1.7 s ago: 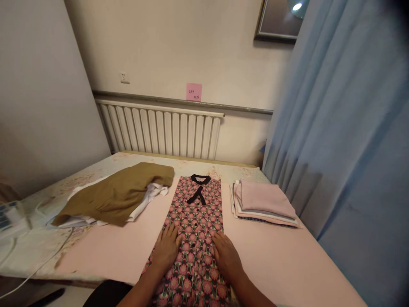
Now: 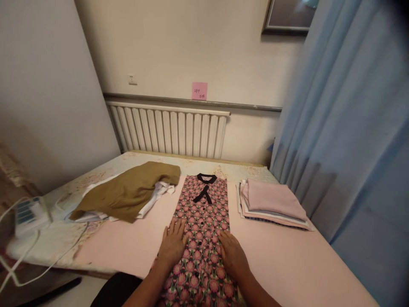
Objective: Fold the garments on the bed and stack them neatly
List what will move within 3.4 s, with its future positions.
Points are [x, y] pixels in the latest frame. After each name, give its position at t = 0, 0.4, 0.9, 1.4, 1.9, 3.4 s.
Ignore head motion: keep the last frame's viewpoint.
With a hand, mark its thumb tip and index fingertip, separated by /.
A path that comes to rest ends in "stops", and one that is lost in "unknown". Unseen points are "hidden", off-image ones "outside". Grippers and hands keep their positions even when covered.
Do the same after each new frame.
left hand: [188, 235]/[185, 222] [185, 244]/[184, 229] stops

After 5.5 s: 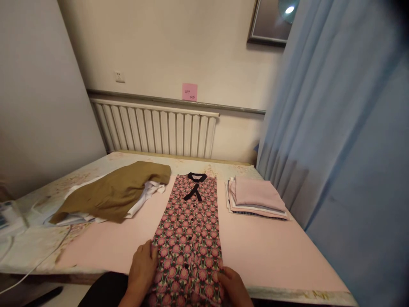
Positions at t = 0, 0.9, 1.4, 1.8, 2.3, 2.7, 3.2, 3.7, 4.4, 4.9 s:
pink floral dress with black collar: [190, 235] [198, 245] [200, 238] [198, 213] stops
right hand: [215, 272]/[212, 276] [248, 286]/[241, 283] unknown

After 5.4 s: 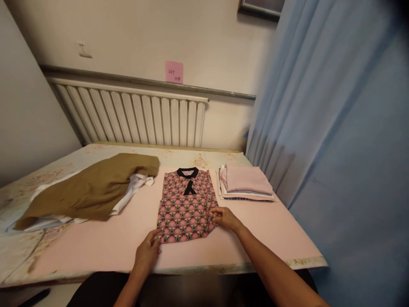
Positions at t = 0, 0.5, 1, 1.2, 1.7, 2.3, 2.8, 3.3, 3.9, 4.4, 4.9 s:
pink floral dress with black collar: [188, 206] [188, 206] [190, 207] [189, 207] [189, 219] stops
left hand: [159, 237]/[160, 231] [159, 237]/[160, 231] [159, 235]/[159, 231] [157, 236]/[159, 232] [151, 254]/[152, 248] [185, 226]/[184, 215] [179, 222]/[174, 210] [175, 221]/[171, 210] [173, 227]/[169, 215] stops
right hand: [213, 220]/[208, 214] [215, 212]/[215, 219] [226, 227]/[222, 221] [225, 227]/[222, 221] [230, 240]/[227, 232] [202, 226]/[201, 214] [206, 221]/[210, 208] stops

